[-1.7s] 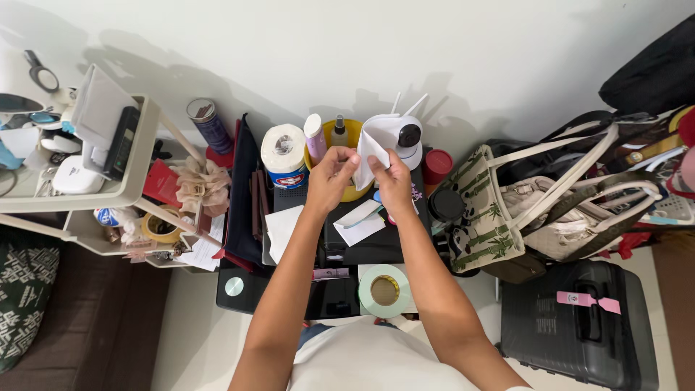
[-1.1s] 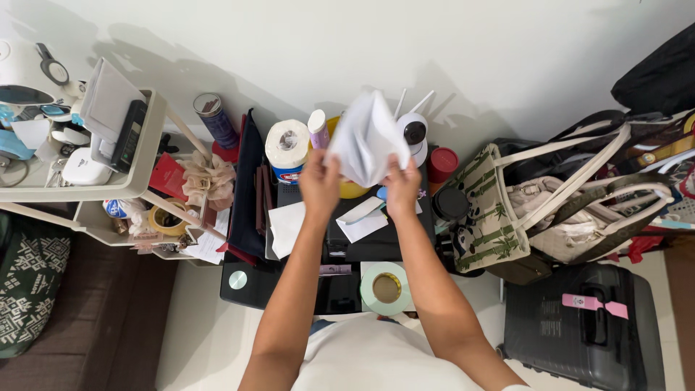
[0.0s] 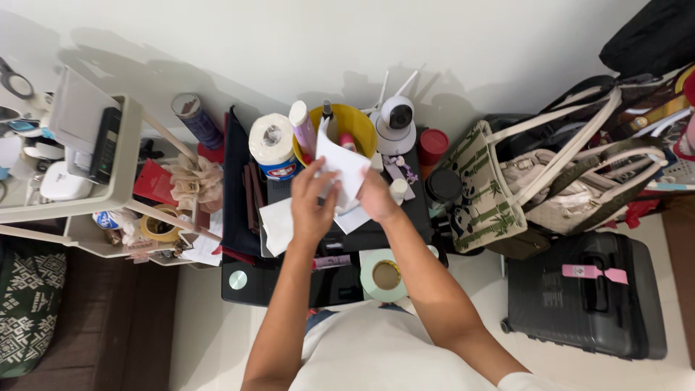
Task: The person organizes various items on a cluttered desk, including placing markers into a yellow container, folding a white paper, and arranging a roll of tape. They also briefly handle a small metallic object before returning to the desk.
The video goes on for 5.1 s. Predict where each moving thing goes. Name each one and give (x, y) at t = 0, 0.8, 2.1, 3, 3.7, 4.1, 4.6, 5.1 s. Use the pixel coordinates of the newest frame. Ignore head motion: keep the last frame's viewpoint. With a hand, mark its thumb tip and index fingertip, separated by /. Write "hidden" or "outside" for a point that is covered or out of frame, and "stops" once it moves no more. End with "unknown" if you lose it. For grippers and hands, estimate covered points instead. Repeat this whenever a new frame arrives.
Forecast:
white paper sheet: (342, 171) (286, 219) (296, 210) (276, 204) stops
clear spray bottle with black nozzle: (327, 122) (327, 122) (327, 122) (339, 124) stops
left hand: (339, 184)/(335, 172) (263, 222)/(266, 238) (279, 174)/(270, 165) (314, 127)/(302, 99) (321, 166)/(319, 149) (323, 168)/(321, 152) (328, 167)/(319, 153) (329, 165)/(324, 153)
right hand: (364, 167)/(342, 157) (294, 229)/(297, 209) (337, 130)/(332, 117) (338, 116)/(338, 102) (333, 170)/(341, 167) (331, 164)/(339, 158) (330, 158)/(332, 159) (336, 129)/(360, 126)

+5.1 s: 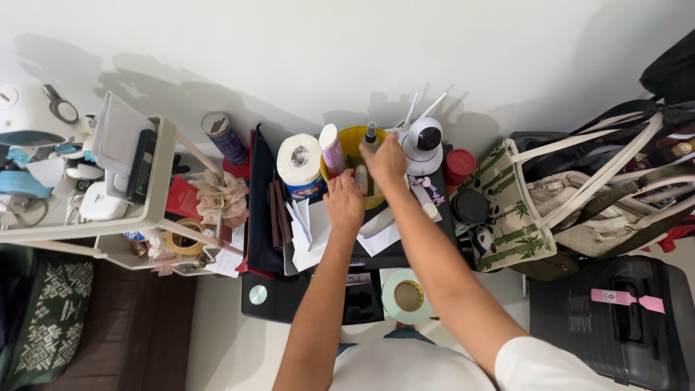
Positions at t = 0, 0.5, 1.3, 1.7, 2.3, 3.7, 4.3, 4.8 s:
green pen: hidden hidden hidden hidden hidden (393, 136) (375, 140) (341, 151)
small bottle with magenta cap: hidden hidden hidden hidden hidden hidden (361, 160) (344, 170)
white roll-on bottle with pink cap: hidden hidden hidden hidden (375, 171) (398, 151) (384, 165) (381, 172)
left hand: (355, 183)/(350, 170) (358, 174)/(353, 170) (349, 179)/(345, 172) (358, 186)/(356, 176) (358, 183)/(354, 174) (363, 171)/(361, 172) (377, 174)/(360, 159) (345, 175)/(340, 163)
right hand: (362, 147)/(385, 144) (356, 134)/(363, 120) (352, 173)/(360, 166) (364, 177)/(367, 176) (370, 177)/(372, 172) (378, 150)/(388, 148) (367, 162)/(369, 158) (359, 168)/(358, 162)

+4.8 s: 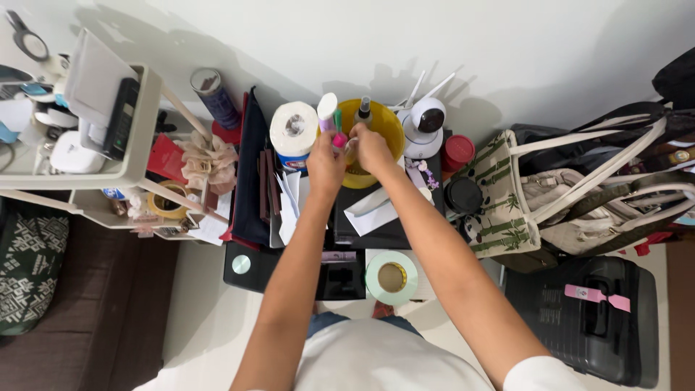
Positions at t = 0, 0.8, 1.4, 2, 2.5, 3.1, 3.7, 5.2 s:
green pen: (338, 122) (337, 125) (343, 132) (342, 128) (344, 129) (344, 126) (346, 132) (321, 131)
small bottle with magenta cap: (339, 142) (341, 147) (344, 152) (344, 148) (346, 151) (347, 150) (349, 153) (333, 146)
white bottle with dark pink cap: hidden hidden hidden hidden hidden (416, 205) (373, 145) (386, 156)
left hand: (340, 148)/(336, 134) (342, 154)/(335, 141) (343, 159)/(338, 146) (343, 158)/(340, 145) (342, 159)/(340, 146) (350, 154)/(346, 142) (349, 158)/(345, 147) (343, 141)/(335, 137)
right hand: (355, 143)/(354, 137) (373, 149)/(377, 147) (366, 151)/(371, 153) (358, 166)/(361, 165) (352, 162)/(354, 160) (408, 208)/(420, 191) (374, 155)/(379, 140) (355, 173)/(353, 173)

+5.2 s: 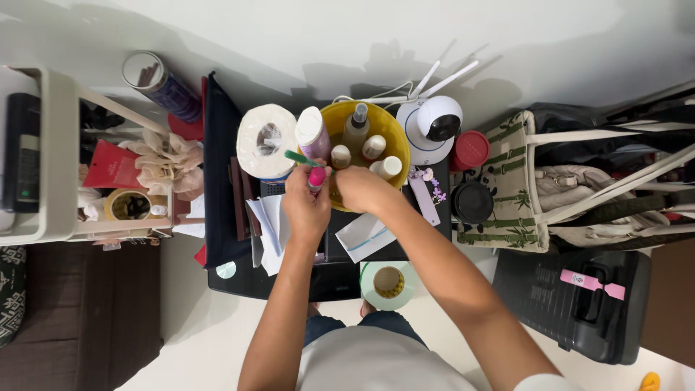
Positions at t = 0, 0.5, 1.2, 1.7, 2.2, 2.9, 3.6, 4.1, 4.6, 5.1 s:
green pen: (301, 160) (312, 162) (315, 150) (348, 174) (373, 175) (373, 188) (380, 191) (292, 246) (141, 377) (96, 380)
small bottle with magenta cap: (316, 178) (322, 181) (327, 171) (347, 184) (332, 175) (343, 163) hidden hidden hidden hidden
metallic beaded bracelet: hidden hidden (360, 190) (370, 204) (368, 193) hidden hidden (307, 274) (169, 359) (158, 350)
left hand: (329, 171)/(318, 166) (323, 185)/(313, 165) (332, 177)/(319, 162) (364, 197)/(346, 182) (351, 188)/(334, 174) (343, 171)/(337, 163) (340, 156)/(341, 156) (274, 273)/(297, 273) (135, 380)/(158, 376) outside/(81, 389)
right hand: (345, 196)/(342, 194) (332, 188)/(333, 185) (362, 178)/(367, 183) (371, 188)/(359, 172) (375, 165)/(374, 171) (370, 181)/(369, 175) (383, 180)/(380, 183) (288, 253)/(283, 250) (135, 353)/(149, 354) (138, 344)/(152, 349)

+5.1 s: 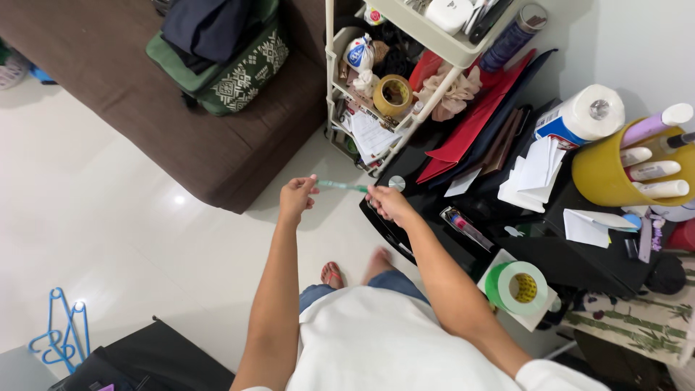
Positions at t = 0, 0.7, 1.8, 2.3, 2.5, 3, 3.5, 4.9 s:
green pen: (342, 186) (387, 110) (410, 106) (410, 106) (410, 106) hidden hidden hidden
metallic beaded bracelet: (375, 204) (381, 148) (403, 167) (445, 189) (426, 153) outside outside hidden
left hand: (315, 177)/(314, 184) (346, 164)/(343, 170) (402, 153)/(403, 161) (448, 168)/(452, 176) (421, 136)/(425, 141) outside outside (545, 260)/(554, 254)
right hand: (370, 188)/(370, 200) (391, 122)/(384, 129) (422, 157)/(414, 152) (456, 200)/(456, 190) (441, 160)/(439, 153) outside outside (542, 281)/(544, 272)

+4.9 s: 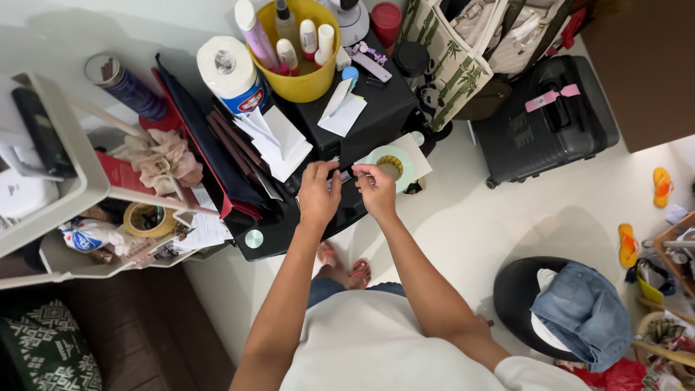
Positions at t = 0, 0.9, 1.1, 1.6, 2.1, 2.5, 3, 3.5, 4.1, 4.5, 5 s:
small folded white paper with blue edge: (341, 110) (341, 110) (341, 110) (341, 110) (341, 110) (341, 110) (341, 110) (340, 108) (363, 89) (363, 85) (347, 99)
small bottle with blue cap: (350, 75) (357, 75) (362, 80) (309, 63) (316, 61) (323, 60) stops
left hand: (337, 174)/(333, 164) (362, 123)/(357, 122) (355, 108)/(352, 107) (320, 80)/(308, 68) (319, 80)/(310, 74) (358, 106)/(347, 88) (350, 121)/(334, 100) (325, 115)/(323, 99) (352, 106)/(351, 88) (356, 82)/(344, 75) (322, 93)/(298, 90)
right hand: (360, 173)/(354, 168) (357, 85)/(352, 66) (358, 90)/(360, 68) (313, 68)/(304, 55) (309, 68)/(310, 72) (380, 36)/(376, 31) (382, 80)/(388, 65) (388, 67)/(388, 56) (370, 88)/(360, 100) (371, 75)/(362, 80) (351, 84)/(350, 83)

